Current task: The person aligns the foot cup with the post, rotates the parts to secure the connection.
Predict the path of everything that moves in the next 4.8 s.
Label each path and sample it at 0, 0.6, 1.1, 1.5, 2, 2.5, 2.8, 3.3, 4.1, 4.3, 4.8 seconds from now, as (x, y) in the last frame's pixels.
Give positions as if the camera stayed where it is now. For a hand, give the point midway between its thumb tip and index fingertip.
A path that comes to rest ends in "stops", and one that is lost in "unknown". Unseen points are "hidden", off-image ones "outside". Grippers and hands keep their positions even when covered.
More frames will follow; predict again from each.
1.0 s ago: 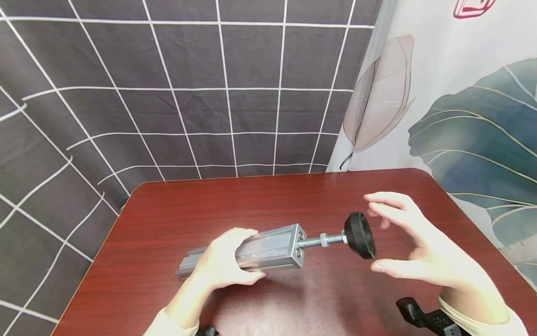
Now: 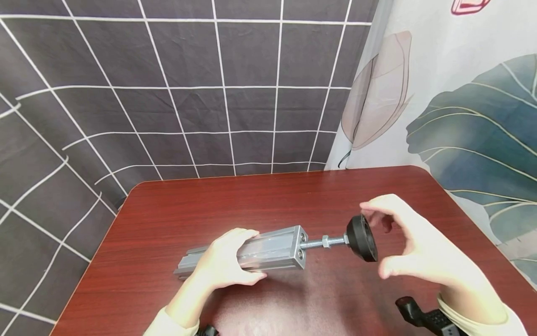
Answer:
right hand: (372, 242) (369, 243) (377, 252) (372, 246) (369, 248) (369, 241) (369, 245) (372, 242) (371, 245) (371, 247) (365, 241)

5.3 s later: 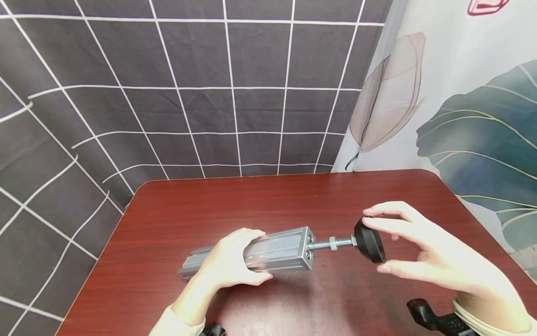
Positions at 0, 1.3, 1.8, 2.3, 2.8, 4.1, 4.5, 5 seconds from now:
right hand: (377, 249) (377, 243) (378, 247) (382, 246) (380, 240) (373, 234) (376, 241) (378, 239)

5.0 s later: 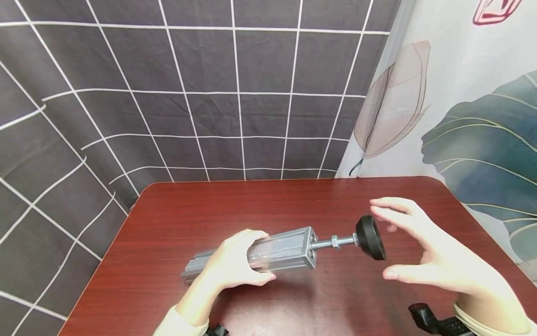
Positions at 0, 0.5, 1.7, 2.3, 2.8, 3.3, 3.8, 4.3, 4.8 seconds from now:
right hand: (382, 244) (375, 243) (385, 250) (383, 249) (377, 244) (383, 255) (378, 242) (378, 248) (381, 251)

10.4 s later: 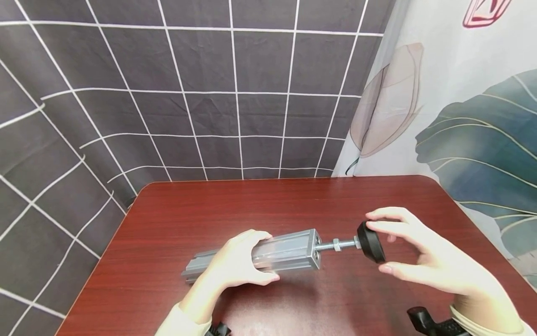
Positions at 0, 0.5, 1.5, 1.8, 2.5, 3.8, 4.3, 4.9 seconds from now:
right hand: (379, 250) (371, 238) (377, 227) (382, 250) (381, 251) (380, 248) (379, 248) (377, 242)

